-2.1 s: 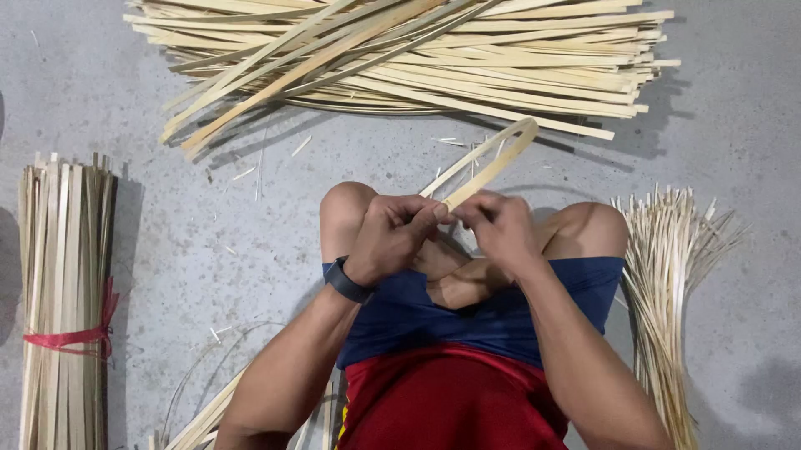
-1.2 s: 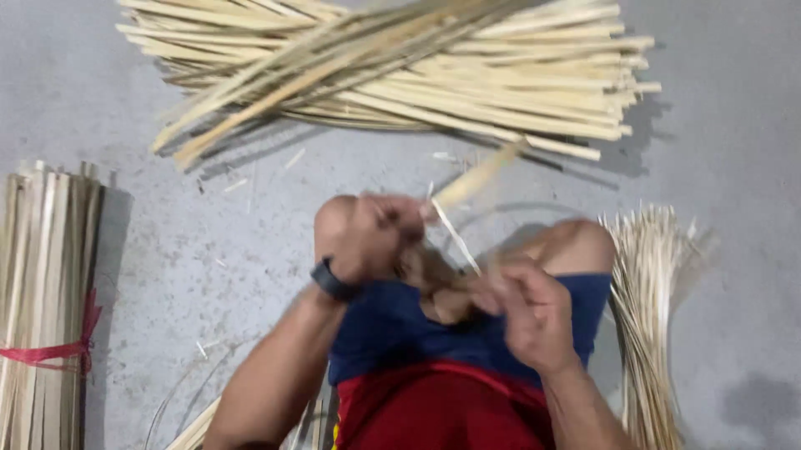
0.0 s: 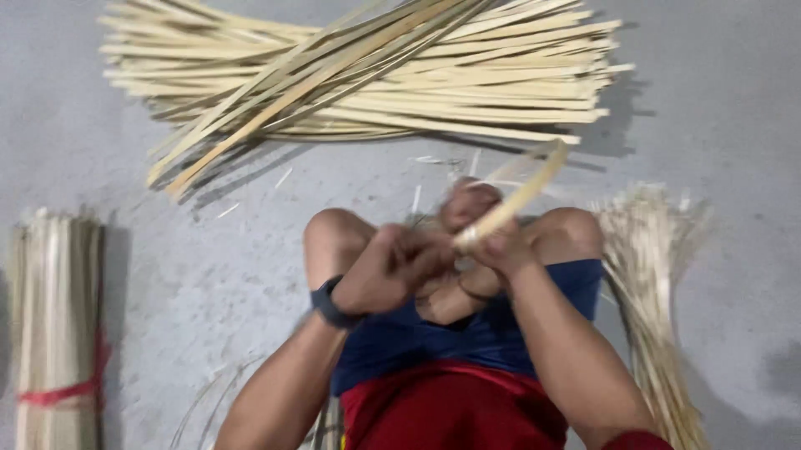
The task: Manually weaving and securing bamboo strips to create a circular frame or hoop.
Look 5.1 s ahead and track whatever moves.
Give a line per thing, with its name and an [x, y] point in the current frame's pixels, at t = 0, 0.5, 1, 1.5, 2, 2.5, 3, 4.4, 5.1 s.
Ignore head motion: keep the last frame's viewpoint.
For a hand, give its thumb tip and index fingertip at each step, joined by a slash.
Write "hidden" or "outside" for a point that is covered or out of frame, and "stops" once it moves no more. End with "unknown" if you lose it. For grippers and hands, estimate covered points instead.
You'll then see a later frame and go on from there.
pale bamboo hoop: [488, 212] [428, 155] [517, 223] [443, 157] [396, 150] [343, 272] [377, 298] [475, 223] [481, 180]
thin bamboo binding strip: [463, 225] [428, 202] [454, 228] [437, 221] [378, 224] [406, 224] [432, 205] [458, 297] [444, 226]
left hand: [446, 256]/[461, 254] [435, 227]/[435, 228] [469, 257]/[480, 258] [414, 210]/[420, 186] [365, 229]/[361, 208] [390, 221]/[393, 220] [403, 198]/[399, 224] [431, 194]/[436, 179] [396, 152]/[409, 148]
right hand: [471, 197]/[463, 199] [434, 214]/[434, 200] [435, 190]/[428, 205] [428, 226]/[428, 219] [368, 221]/[354, 222] [408, 224]/[408, 223] [425, 202]/[431, 201] [446, 290]/[450, 314] [505, 178]/[528, 137]

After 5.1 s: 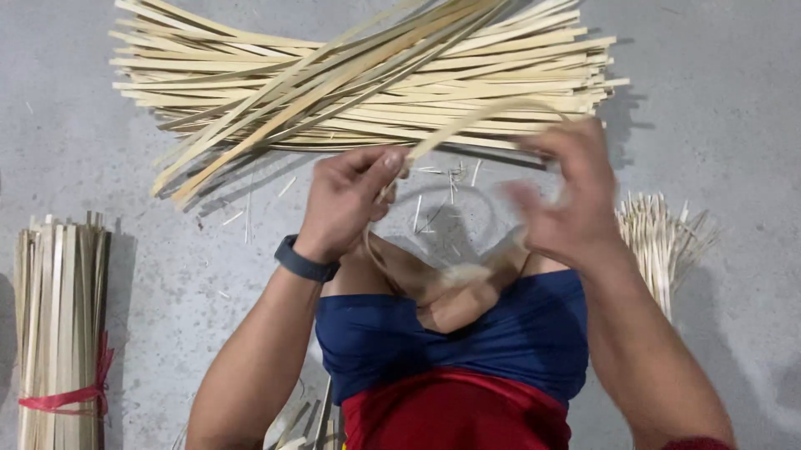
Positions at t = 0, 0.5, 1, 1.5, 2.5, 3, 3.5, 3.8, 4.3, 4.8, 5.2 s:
pale bamboo hoop: [476, 188] [495, 301] [496, 252] [495, 222] [411, 118] hidden hidden hidden hidden hidden hidden
thin bamboo binding strip: [440, 232] [432, 187] [496, 129] [541, 93] [511, 125] [496, 161] [517, 222] [521, 239] [514, 246] [602, 209] [725, 158]
orange-tan bamboo strip: [319, 94] [319, 94] [319, 94] [319, 94] [319, 94] [319, 94] [333, 106] [343, 104] [350, 140] [490, 219] [506, 256]
narrow yellow bamboo strip: hidden hidden hidden hidden hidden hidden hidden hidden [371, 195] [385, 126] [385, 126]
left hand: [393, 159]/[406, 156] [420, 134]/[429, 212] [426, 172]/[424, 194] [395, 148]/[407, 181] [297, 184]/[305, 188] [282, 150]/[292, 148] [282, 150]/[291, 155] [279, 186]/[288, 183] [266, 220]/[274, 217] [158, 253]/[167, 250] [251, 185]/[264, 196]
right hand: [498, 185]/[520, 146] [431, 213]/[483, 200] [476, 145]/[522, 163] [542, 112]/[561, 161] [496, 133]/[492, 144] [485, 180]/[479, 204] [509, 214]/[501, 236] [514, 205]/[501, 226] [516, 187]/[497, 196] [779, 207]/outside [653, 158]/[672, 143]

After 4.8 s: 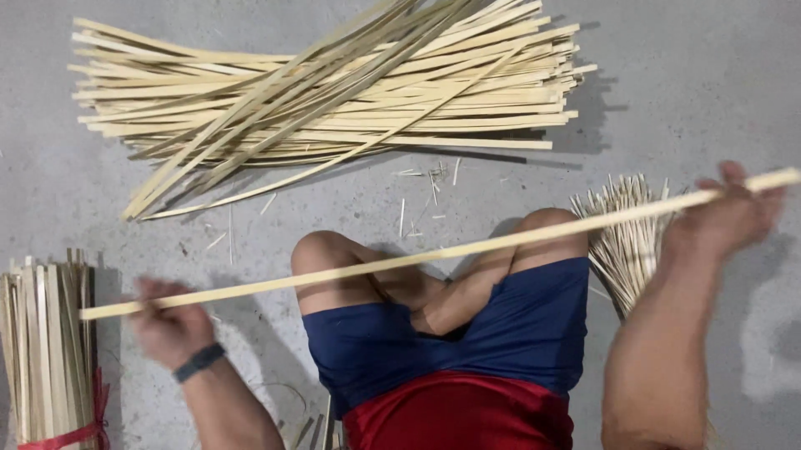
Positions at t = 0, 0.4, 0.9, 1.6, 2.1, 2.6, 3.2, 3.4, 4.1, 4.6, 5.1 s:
thin bamboo binding strip: [572, 210] [684, 155] [431, 285] [467, 263] [462, 268] [488, 238] [433, 238] [429, 231] [403, 235] [404, 247] [404, 239]
orange-tan bamboo strip: [444, 252] [454, 302] [400, 292] [415, 289] [420, 292] [413, 223] [373, 214] [388, 223] [414, 236] [444, 259] [382, 207]
left hand: [130, 296]/[140, 292] [209, 226]/[224, 235] [423, 233]/[425, 244] [427, 253]/[423, 258] [419, 256]/[428, 261] [395, 220]/[403, 227] [386, 230]/[400, 229] [397, 237]/[408, 239] [418, 250]/[427, 253] [424, 285]/[438, 285] [404, 247]/[415, 237]
right hand: [748, 189]/[772, 178] [615, 158]/[632, 143] [469, 262]/[412, 253] [461, 257]/[449, 232] [453, 259]/[444, 245] [511, 220]/[488, 223] [440, 244]/[443, 245] [429, 229]/[430, 226] [393, 221]/[400, 214] [392, 158]/[396, 180] [397, 231]/[392, 225]

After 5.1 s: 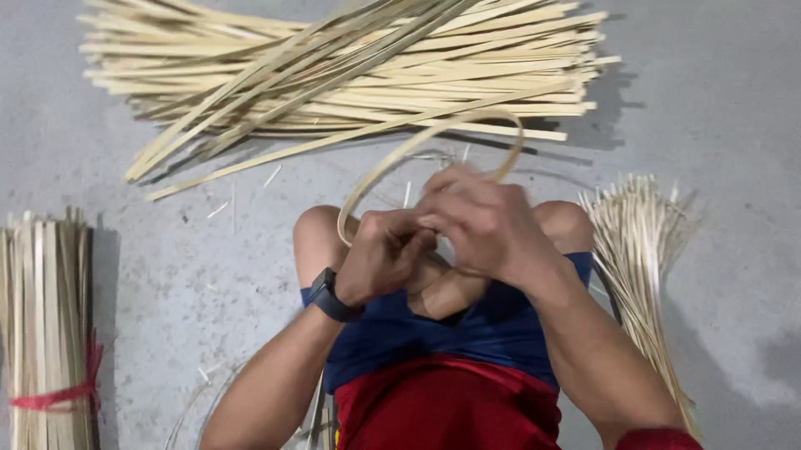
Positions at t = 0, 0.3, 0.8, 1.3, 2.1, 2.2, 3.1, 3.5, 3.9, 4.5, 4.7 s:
thin bamboo binding strip: [432, 225] [462, 236] [448, 225] [396, 202] [397, 206] [397, 197] [433, 201] [431, 206] [442, 204] [458, 200] [456, 201]
orange-tan bamboo strip: [432, 188] [494, 209] [438, 185] [415, 170] [477, 291] [463, 307] [358, 268] [367, 278] [463, 214] [466, 219] [457, 217]
left hand: [428, 234]/[439, 225] [451, 233]/[459, 235] [428, 236]/[441, 220] [395, 214]/[389, 194] [391, 208]/[391, 206] [401, 201]/[398, 190] [424, 204]/[427, 206] [426, 209]/[425, 198] [369, 154]/[360, 157] [434, 202]/[444, 183] [414, 175]/[423, 160]
right hand: [425, 216]/[422, 210] [486, 222]/[487, 230] [451, 234]/[450, 212] [411, 204]/[397, 200] [390, 188]/[390, 186] [394, 172]/[397, 166] [437, 190]/[444, 192] [436, 206]/[437, 203] [606, 162]/[579, 169] [440, 217]/[454, 225] [434, 246]/[449, 242]

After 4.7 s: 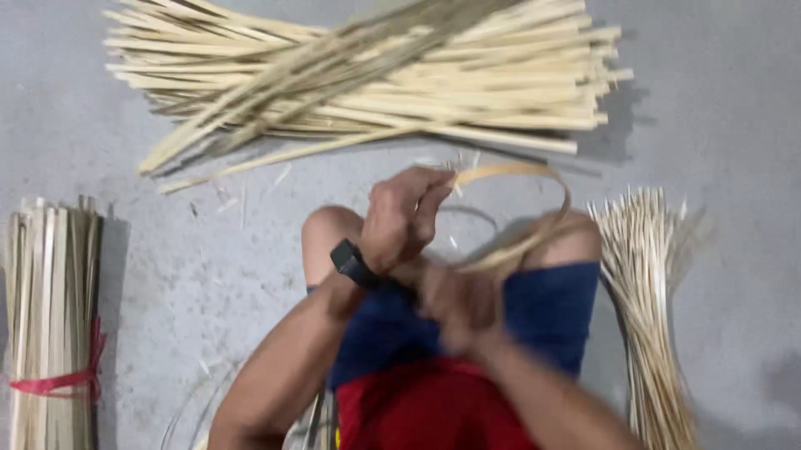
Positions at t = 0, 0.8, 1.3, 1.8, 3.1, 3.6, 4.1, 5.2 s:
orange-tan bamboo strip: [473, 219] [477, 219] [498, 239] [511, 290] [443, 129] hidden hidden hidden
bunch of greenish bamboo strips: [332, 65] [332, 65] [332, 65] [332, 65] [332, 65] [332, 65] [364, 74] [434, 134]
left hand: [432, 174]/[441, 159] [454, 192]/[458, 172] [414, 166]/[427, 172] [432, 136]/[435, 220] [310, 139]/[337, 157] [299, 154]/[290, 148] [321, 125]/[313, 93] [335, 186]/[332, 167]
right hand: [447, 246]/[463, 244] [480, 215]/[478, 239] [445, 196]/[449, 167] [446, 213]/[474, 197] [561, 119]/[543, 121] [495, 36]/[481, 28] [538, 267]/[527, 266] [502, 246]/[492, 245]

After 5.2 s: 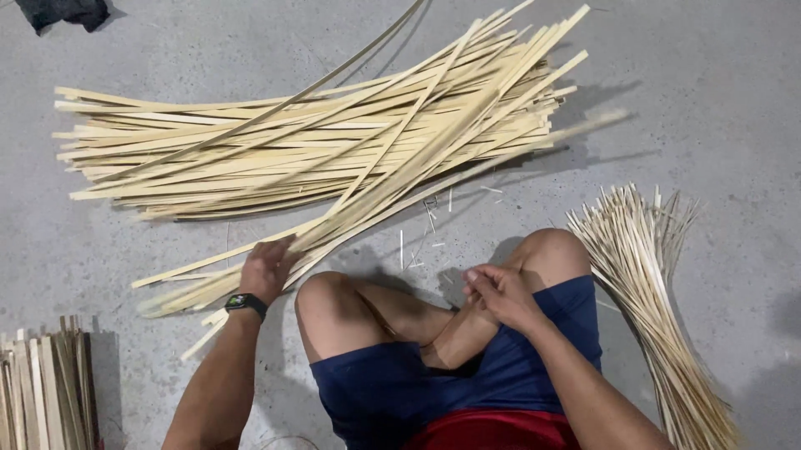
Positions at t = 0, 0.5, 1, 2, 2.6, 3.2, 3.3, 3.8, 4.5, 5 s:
pale bamboo strip: hidden [378, 302] [479, 298] [426, 307] [422, 299] [417, 298] [420, 298] [394, 227] [425, 181] [433, 192]
thin bamboo binding strip: hidden hidden hidden hidden hidden hidden hidden hidden [486, 236] [450, 231]
left hand: [301, 255]/[294, 237] [336, 330]/[340, 301] [188, 309]/[174, 304] [436, 273]/[423, 289] [434, 264]/[438, 274] [428, 270]/[435, 278] [427, 274]/[437, 278] [332, 257]/[350, 264] [411, 228]/[421, 226] [414, 235]/[425, 232]
right hand: [473, 276]/[465, 276] [680, 177]/[663, 155] [764, 170]/[749, 173] [479, 280]/[432, 283] [463, 267]/[447, 262] [466, 266]/[437, 266] [470, 264]/[441, 264] [602, 209]/[599, 207] [440, 234]/[437, 224] [436, 234]/[435, 225]

